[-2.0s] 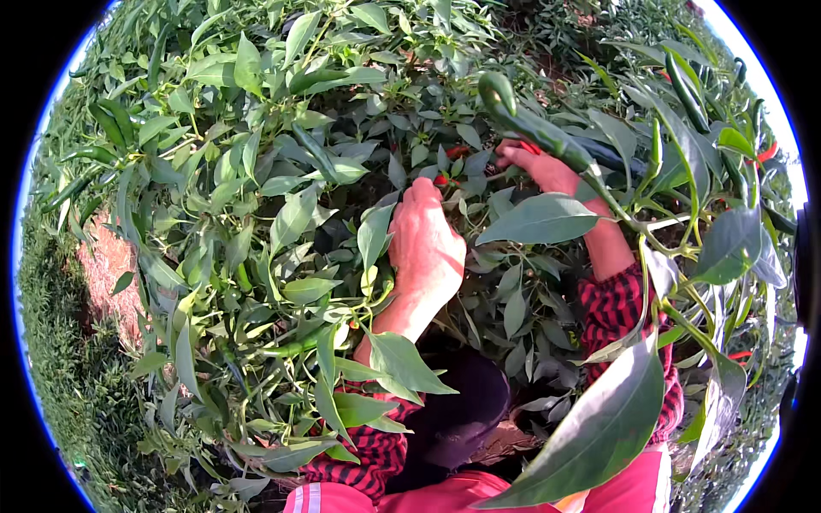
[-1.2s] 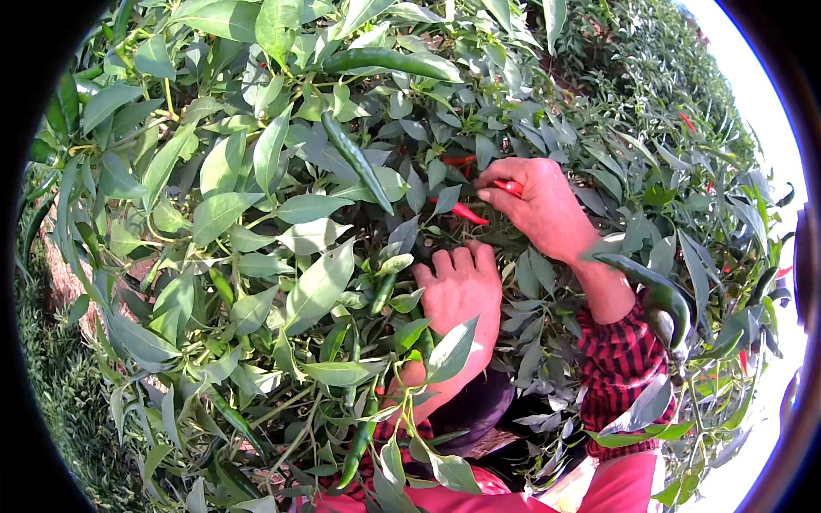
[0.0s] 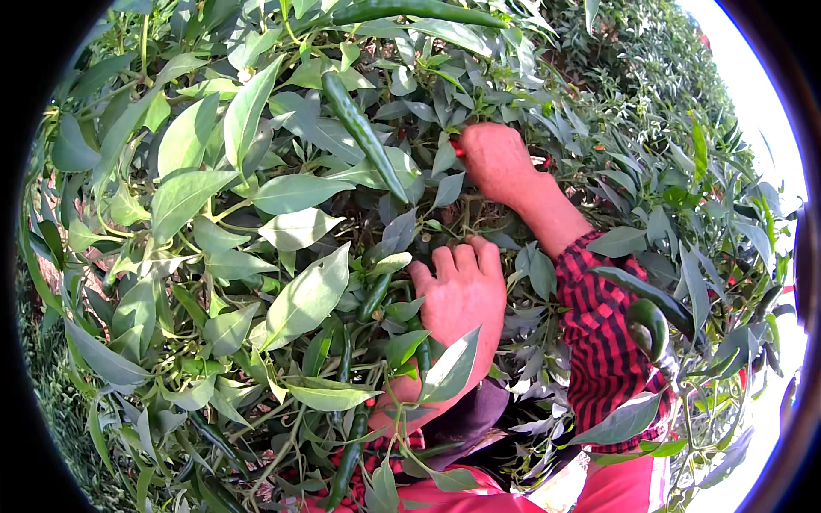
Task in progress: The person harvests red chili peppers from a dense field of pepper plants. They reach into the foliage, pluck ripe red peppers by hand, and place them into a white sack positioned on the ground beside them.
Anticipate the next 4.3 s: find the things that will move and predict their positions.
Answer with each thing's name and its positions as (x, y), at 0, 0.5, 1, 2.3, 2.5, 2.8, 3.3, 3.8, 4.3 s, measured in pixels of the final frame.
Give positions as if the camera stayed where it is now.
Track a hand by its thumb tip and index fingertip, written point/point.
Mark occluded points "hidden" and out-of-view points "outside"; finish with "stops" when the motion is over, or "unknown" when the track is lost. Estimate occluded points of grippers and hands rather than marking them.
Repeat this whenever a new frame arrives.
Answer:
handful of red chili peppers: (459, 150) (501, 115) (551, 224) hidden hidden hidden (559, 226) (462, 144) (426, 145)
left hand: (474, 272)/(466, 244) (471, 285)/(471, 245) (476, 279)/(471, 246) (452, 297)/(446, 260) (451, 302)/(445, 264) (449, 303)/(444, 265) (470, 282)/(466, 248) (482, 269)/(473, 243) (465, 276)/(462, 244)
right hand: (469, 163)/(470, 153) (473, 126)/(484, 132) (526, 231)/(526, 228) (475, 171)/(478, 165) (478, 174)/(482, 168) (479, 183)/(484, 176) (509, 242)/(514, 233) (479, 156)/(485, 155) (448, 148)/(449, 145)

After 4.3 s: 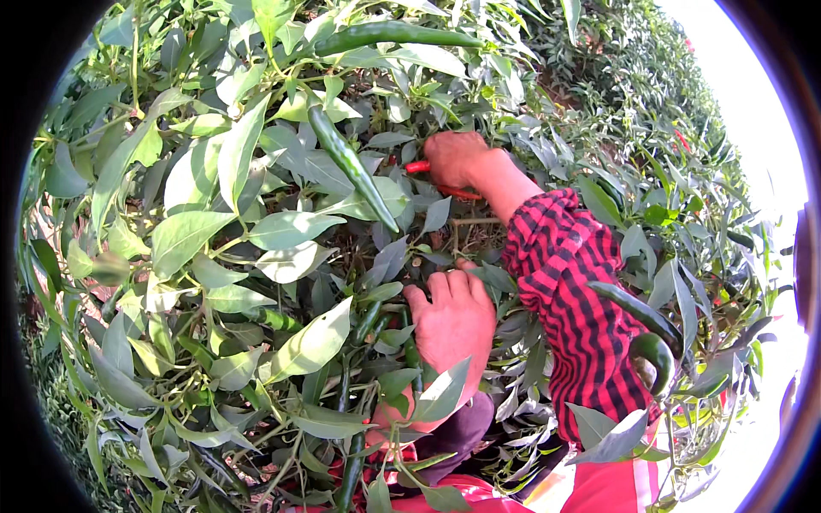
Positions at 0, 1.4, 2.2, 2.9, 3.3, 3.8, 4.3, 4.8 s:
handful of red chili peppers: (419, 167) (404, 159) (410, 178) (413, 182) (416, 172) (429, 164) (548, 338) outside
left hand: (461, 296)/(457, 265) (469, 306)/(461, 274) (460, 310)/(457, 276) (459, 296)/(454, 270) (457, 297)/(452, 282) (465, 298)/(459, 270) (534, 342)/(532, 286) outside
right hand: (442, 169)/(442, 165) (440, 171)/(443, 164) (433, 189)/(438, 187) (416, 184)/(424, 184) (427, 186)/(435, 177) (419, 168)/(425, 172) (585, 272)/(548, 277) outside

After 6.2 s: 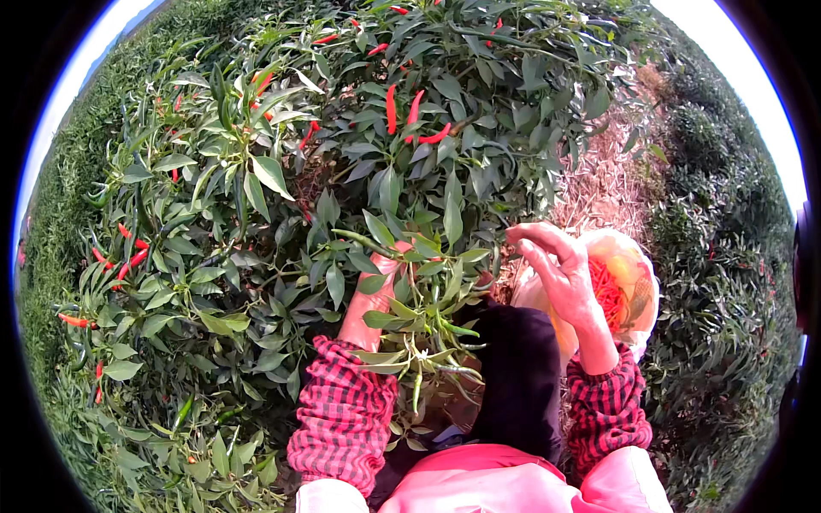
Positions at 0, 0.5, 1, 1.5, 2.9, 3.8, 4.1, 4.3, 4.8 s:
handful of red chili peppers: hidden (424, 228) (453, 204) (460, 201) (433, 154) (424, 154) (500, 146) (468, 164) (456, 138)
left hand: (402, 235)/(421, 238) (402, 234)/(420, 229) (399, 226)/(422, 223) (404, 231)/(425, 222) (401, 164)/(394, 162) (401, 160)/(397, 155) (388, 138)/(383, 128) (417, 141)/(413, 109) (413, 145)/(413, 129)
right hand: (514, 253)/(504, 236) (431, 244)/(423, 214) (438, 218)/(430, 212) (442, 207)/(432, 208) (410, 147)/(416, 141) (409, 147)/(412, 139) (499, 117)/(484, 132) (468, 129)/(457, 138) (436, 130)/(442, 126)

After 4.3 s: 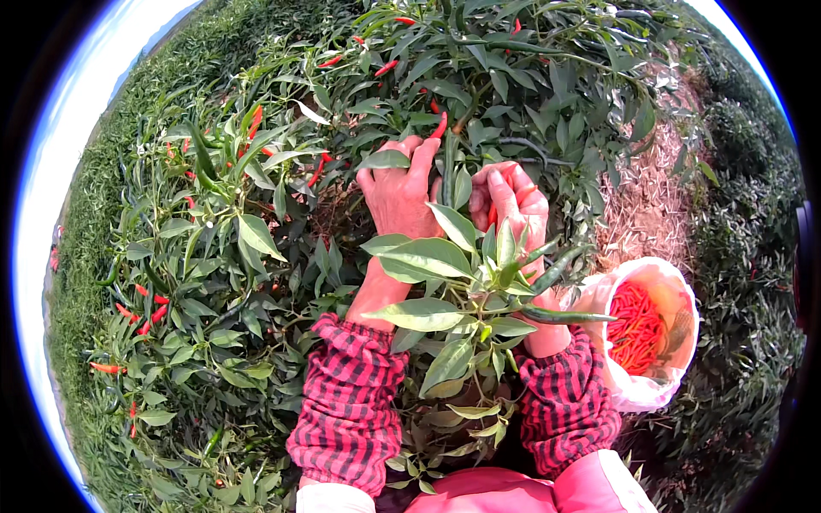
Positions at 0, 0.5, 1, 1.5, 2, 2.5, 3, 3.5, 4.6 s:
handful of red chili peppers: (494, 212) (483, 175) (454, 199) hidden hidden hidden hidden hidden hidden
handful of red chili peppers: hidden hidden hidden hidden hidden hidden (425, 202) (468, 212) hidden
left hand: (439, 180)/(432, 145) (438, 181)/(435, 164) (418, 178)/(415, 167) (469, 342)/(481, 329) (464, 111)/(462, 84) (425, 132)/(424, 87) (393, 127)/(422, 108) (425, 223)/(436, 210) (441, 240)/(429, 236)
right hand: (494, 170)/(481, 181) (459, 168)/(467, 161) (447, 192)/(456, 180) (648, 326)/(658, 311) (576, 307)/(581, 290) (460, 204)/(459, 188) (445, 218)/(444, 210) (465, 209)/(459, 201) (438, 221)/(442, 216)

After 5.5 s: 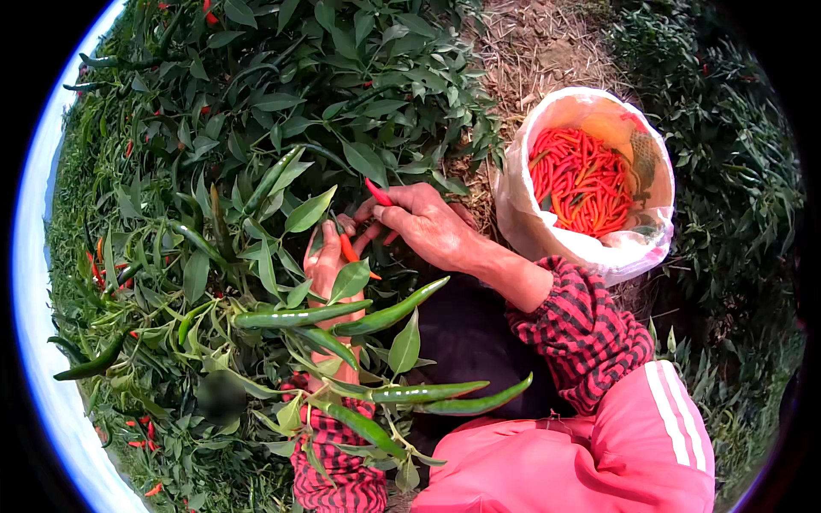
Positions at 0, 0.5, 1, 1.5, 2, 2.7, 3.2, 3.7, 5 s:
handful of red chili peppers: (380, 196) (476, 331) (464, 409) (476, 414) (472, 398) (476, 361) (534, 271) hidden hidden
left hand: (325, 219)/(348, 227) (450, 328)/(470, 303) (419, 407)/(461, 375) (450, 422)/(459, 404) (434, 406)/(430, 409) (498, 381)/(508, 369) (540, 334)/(540, 330) (296, 91)/(304, 63) (300, 166)/(313, 156)
right hand: (382, 205)/(366, 213) (474, 332)/(450, 328) (474, 410)/(460, 409) (477, 419)/(472, 419) (465, 397)/(471, 399) (484, 364)/(457, 354) (556, 251)/(514, 262) (496, 174)/(493, 160) (363, 79)/(356, 78)

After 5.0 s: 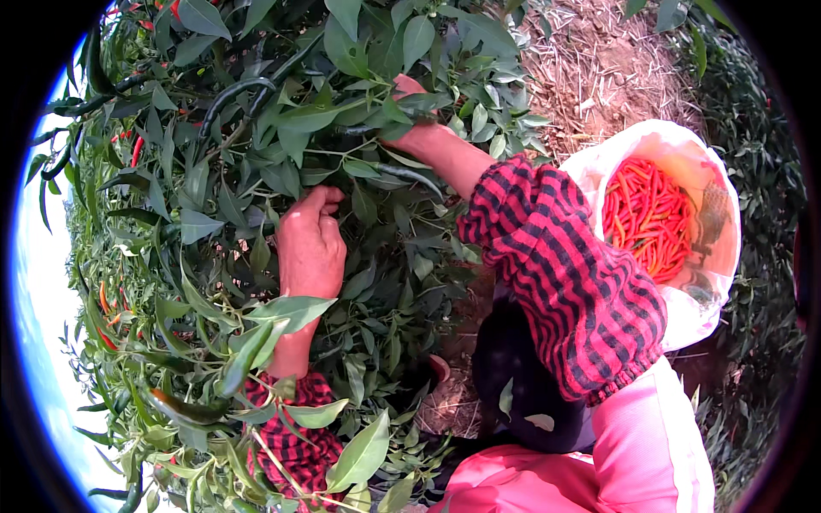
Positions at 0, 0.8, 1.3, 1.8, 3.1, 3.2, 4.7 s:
red chili pepper: hidden hidden (403, 231) (638, 264) hidden hidden hidden
left hand: (329, 207)/(344, 194) (360, 191)/(351, 186) (404, 254)/(404, 259) (541, 228)/(541, 229) (380, 201)/(362, 175) (383, 199)/(366, 173) outside
right hand: (402, 85)/(393, 85) (385, 145)/(381, 146) (435, 243)/(438, 241) (613, 262)/(633, 238) (463, 103)/(457, 92) (463, 100)/(456, 89) (527, 462)/(491, 444)

